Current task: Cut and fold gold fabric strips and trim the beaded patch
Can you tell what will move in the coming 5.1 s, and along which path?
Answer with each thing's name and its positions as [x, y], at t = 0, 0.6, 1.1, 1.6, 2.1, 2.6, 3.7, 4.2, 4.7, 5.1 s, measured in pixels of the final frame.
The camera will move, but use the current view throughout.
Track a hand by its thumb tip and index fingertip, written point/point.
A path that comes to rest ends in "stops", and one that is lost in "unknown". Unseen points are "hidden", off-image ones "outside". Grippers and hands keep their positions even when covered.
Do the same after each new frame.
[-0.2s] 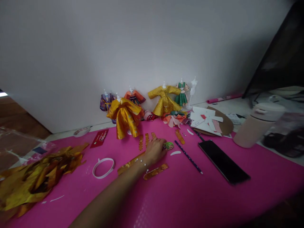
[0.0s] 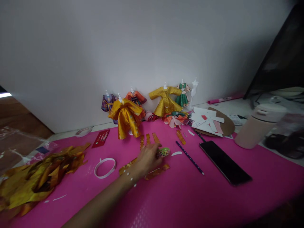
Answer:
red-handled scissors: hidden hidden [193, 190] [188, 177] stops
oval multicolored beaded patch: [163, 153] [129, 188] [148, 205] [138, 194] [134, 188] [142, 182] [148, 172] [147, 172] [145, 177] [139, 194]
left hand: [161, 157]/[162, 148] [121, 195]/[129, 177] [139, 213]/[146, 192] [131, 200]/[134, 181] [129, 197]/[128, 174] [129, 197]/[128, 175] [126, 202]/[136, 194] [130, 207]/[141, 199] [122, 197]/[133, 190] [129, 193]/[134, 192]

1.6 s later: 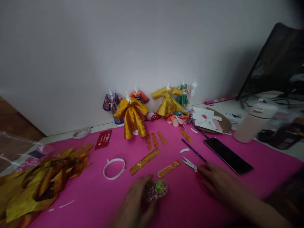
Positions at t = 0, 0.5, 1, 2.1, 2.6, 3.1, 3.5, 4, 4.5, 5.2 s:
oval multicolored beaded patch: [156, 190] [151, 185] [157, 179] [161, 168] [161, 169] [159, 173] [157, 190] [157, 189] [161, 164] [161, 168]
left hand: [149, 197]/[152, 177] [146, 195]/[144, 171] [146, 195]/[143, 173] [145, 199]/[154, 191] [150, 204]/[160, 195] [141, 195]/[152, 186] [148, 190]/[154, 188] [147, 189]/[153, 187] [141, 189]/[148, 180] [139, 192]/[148, 183]
right hand: [202, 176]/[197, 176] [165, 195]/[152, 175] [163, 184]/[154, 171] [163, 172]/[160, 160] [162, 172]/[160, 161] [163, 177]/[157, 166] [162, 193]/[152, 185] [162, 194]/[153, 183] [164, 169]/[162, 157] [163, 173]/[160, 161]

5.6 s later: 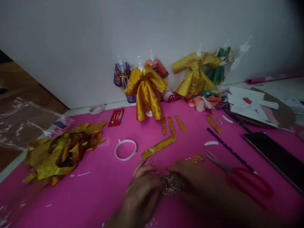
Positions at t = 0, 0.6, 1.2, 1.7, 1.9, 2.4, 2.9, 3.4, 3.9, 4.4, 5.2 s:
left hand: [159, 185]/[167, 187] [158, 182]/[166, 181] [145, 176]/[150, 175] [147, 175]/[153, 175] [147, 176]/[153, 175] [152, 189]/[159, 182] [161, 197]/[168, 179] [156, 191]/[163, 178] [154, 188]/[162, 179] [156, 190]/[163, 179] [156, 181]/[159, 184]
right hand: [177, 191]/[166, 175] [177, 192]/[165, 175] [176, 189]/[166, 170] [177, 189]/[168, 171] [177, 190]/[168, 172] [180, 187]/[171, 169] [180, 191]/[170, 170] stops

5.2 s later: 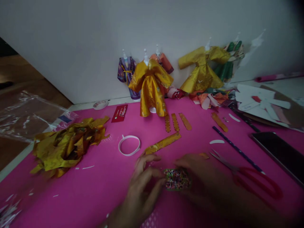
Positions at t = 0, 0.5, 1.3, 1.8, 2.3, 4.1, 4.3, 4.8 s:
red-handled scissors: [239, 170] [239, 170] [239, 170] [239, 172] [239, 174] [245, 194] [245, 193] [241, 195]
oval multicolored beaded patch: [177, 179] [174, 179] [169, 186] stops
left hand: [160, 177]/[164, 180] [168, 189]/[170, 170] [151, 167]/[152, 161] [145, 168]/[151, 164] [138, 159]/[143, 154] [158, 195]/[174, 185] [167, 193]/[178, 182] [170, 189]/[178, 181]
right hand: [183, 187]/[175, 168] [181, 185]/[174, 170] [176, 211]/[165, 184] [254, 183]/[240, 172] [252, 188]/[241, 173] [262, 224]/[253, 194] [262, 225]/[254, 194] [260, 226]/[251, 197]

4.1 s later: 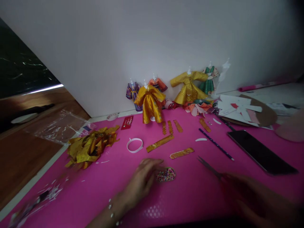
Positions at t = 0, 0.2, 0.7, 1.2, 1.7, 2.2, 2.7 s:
left hand: [154, 171]/[163, 162] [160, 172]/[166, 162] [163, 171]/[168, 164] [164, 172]/[168, 167] [160, 167]/[165, 163] [159, 167]/[165, 164] [165, 170]/[170, 175]

